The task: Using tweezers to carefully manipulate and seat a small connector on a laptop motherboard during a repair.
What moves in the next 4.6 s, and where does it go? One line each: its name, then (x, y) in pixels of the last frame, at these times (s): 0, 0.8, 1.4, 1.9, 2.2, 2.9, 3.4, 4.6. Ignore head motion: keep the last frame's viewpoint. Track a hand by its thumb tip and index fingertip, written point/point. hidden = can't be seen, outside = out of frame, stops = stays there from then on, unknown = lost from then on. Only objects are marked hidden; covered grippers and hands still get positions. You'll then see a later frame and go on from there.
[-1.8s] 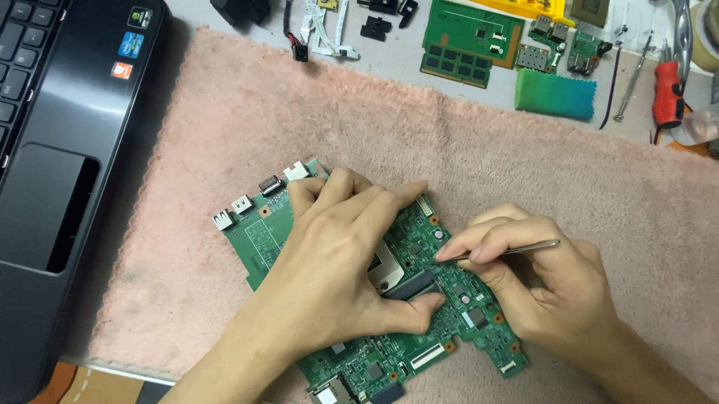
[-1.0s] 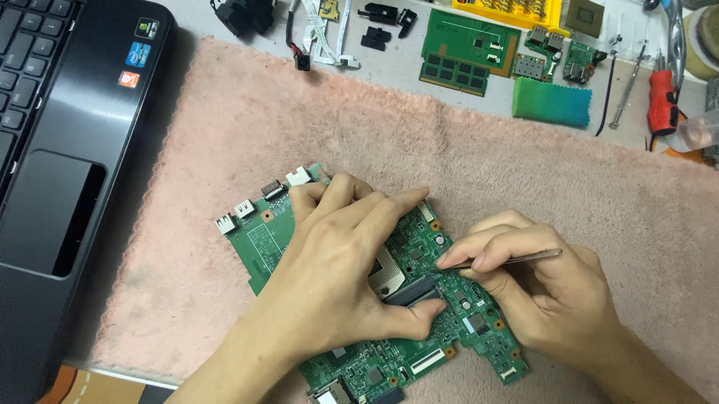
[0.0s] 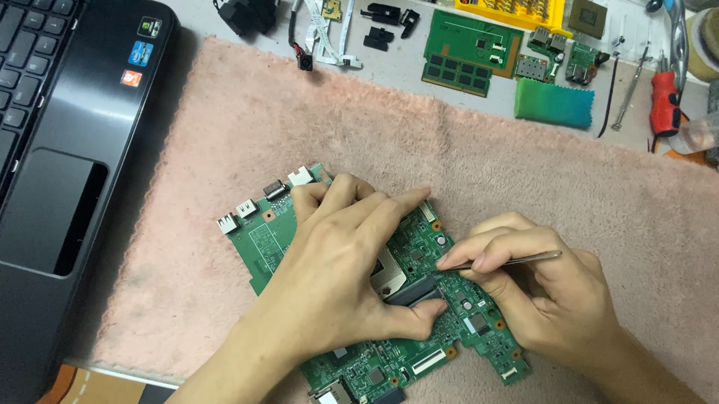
metal tweezers: (501, 263) (500, 262) (502, 262) (498, 259) (496, 258) (494, 257) (507, 256) (462, 273)
green laptop motherboard: (364, 291) (364, 289) (364, 289) (362, 290) (361, 290) (361, 290) (358, 290) (350, 285)
left hand: (442, 316)/(428, 194) (443, 316)/(426, 193) (441, 315)/(427, 193) (440, 317)/(427, 194) (441, 316)/(424, 194) (438, 317)/(425, 193) (435, 315)/(419, 191) (437, 282)/(386, 198)
right hand: (472, 268)/(485, 266) (474, 270)/(485, 267) (474, 269)/(486, 266) (469, 268)/(481, 263) (467, 267)/(481, 263) (465, 266)/(478, 263) (466, 267)/(483, 255) (427, 252)/(432, 256)

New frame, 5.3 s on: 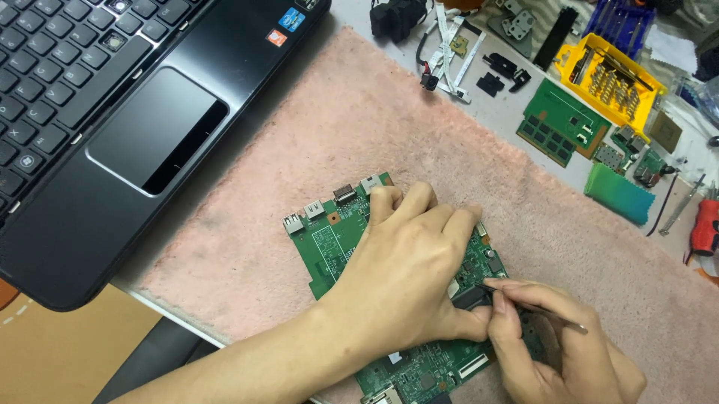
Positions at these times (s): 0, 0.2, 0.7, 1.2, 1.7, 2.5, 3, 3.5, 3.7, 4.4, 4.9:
metal tweezers: (534, 309) (554, 308) (579, 298) (626, 305) (657, 300) (589, 303) (578, 309) (593, 312) (598, 309) (556, 292) (560, 289)
green laptop motherboard: (409, 295) (408, 295) (405, 294) (414, 296) (484, 265) (461, 257) (458, 254) (447, 257) stops
left hand: (498, 314)/(460, 237) (492, 323)/(459, 242) (490, 325)/(460, 238) (492, 334)/(483, 212) (534, 324)/(562, 223) (491, 318)/(536, 220) (495, 310)/(518, 218) (508, 303)/(485, 179) (518, 293)/(471, 168) (483, 208)/(469, 192) (484, 207)/(461, 193)
right hand: (502, 285)/(512, 283) (513, 284)/(528, 285) (536, 284)/(563, 291) (587, 291)/(614, 297) (608, 297)/(641, 289) (546, 293)/(572, 296) (538, 290)/(555, 297) (549, 283)/(563, 295) (554, 282)/(566, 291) (522, 272)/(538, 270) (529, 262)/(554, 274)

